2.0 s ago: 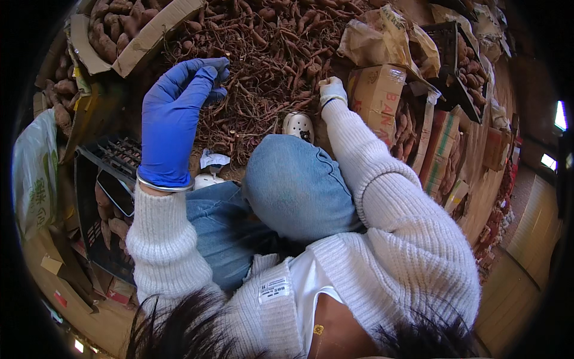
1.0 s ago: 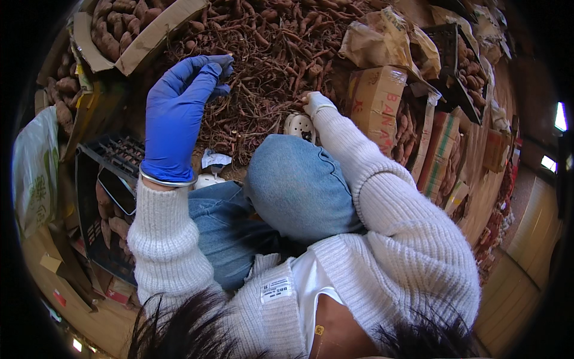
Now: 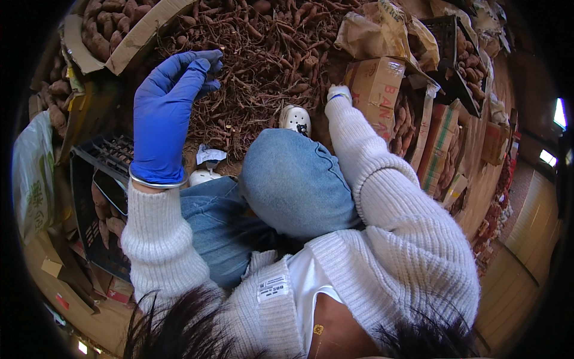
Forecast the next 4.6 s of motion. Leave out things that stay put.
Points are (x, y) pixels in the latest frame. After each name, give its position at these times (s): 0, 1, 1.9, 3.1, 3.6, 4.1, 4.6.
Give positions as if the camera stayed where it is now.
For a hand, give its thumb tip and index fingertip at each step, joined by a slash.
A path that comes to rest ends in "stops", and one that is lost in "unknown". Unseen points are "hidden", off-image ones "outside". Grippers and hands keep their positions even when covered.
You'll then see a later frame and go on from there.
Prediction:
handful of small sweet potatoes: hidden hidden (133, 27) (166, 29) (167, 34) stops
left hand: (201, 59)/(215, 49) (197, 57)/(207, 48) (102, 40)/(130, 25) (120, 37)/(137, 18) (128, 34)/(146, 21) (138, 36)/(130, 30) (127, 38)/(140, 34)
right hand: (331, 100)/(332, 89) (316, 113)/(326, 119) (142, 41)/(170, 34) (167, 58)/(196, 39) (159, 61)/(185, 38) (161, 72)/(182, 61) (159, 74)/(180, 66)

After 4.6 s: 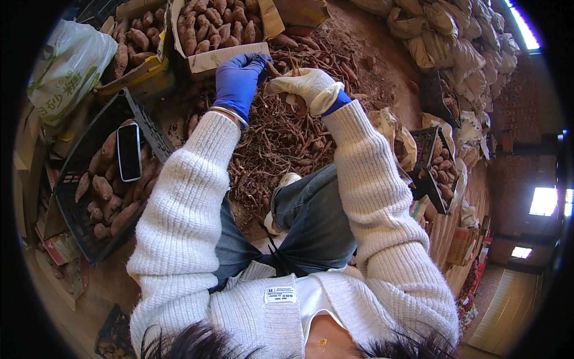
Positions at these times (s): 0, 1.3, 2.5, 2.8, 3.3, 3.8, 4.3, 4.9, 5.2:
handful of small sweet potatoes: (282, 74) (308, 77) (284, 77) stops
left hand: (261, 55)/(264, 59) (288, 89)/(292, 80) (280, 66)/(271, 64) (280, 66)/(274, 61) (282, 74)/(278, 70) (272, 59)/(260, 60) (273, 68)/(267, 70) (273, 62)/(272, 66) (275, 74)/(270, 75)
right hand: (271, 87)/(278, 93) (307, 51)/(299, 66) (275, 87)/(288, 82) (274, 89)/(288, 88) (273, 84)/(280, 89) (267, 96)/(269, 98) (264, 98)/(269, 101) (275, 81)/(265, 89) (272, 93)/(267, 93)

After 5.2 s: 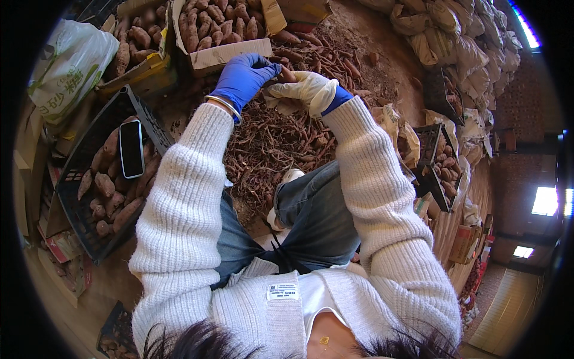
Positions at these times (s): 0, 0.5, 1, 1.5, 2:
handful of small sweet potatoes: (287, 75) (288, 81) (287, 79) (303, 62) (298, 59)
left hand: (276, 69)/(270, 70) (275, 76)/(278, 78) (257, 50)/(265, 51) (269, 61)/(274, 62) (294, 81)/(291, 80)
right hand: (273, 88)/(268, 88) (274, 95)/(272, 90) (289, 61)/(273, 60) (313, 44)/(300, 41) (308, 41)/(295, 40)

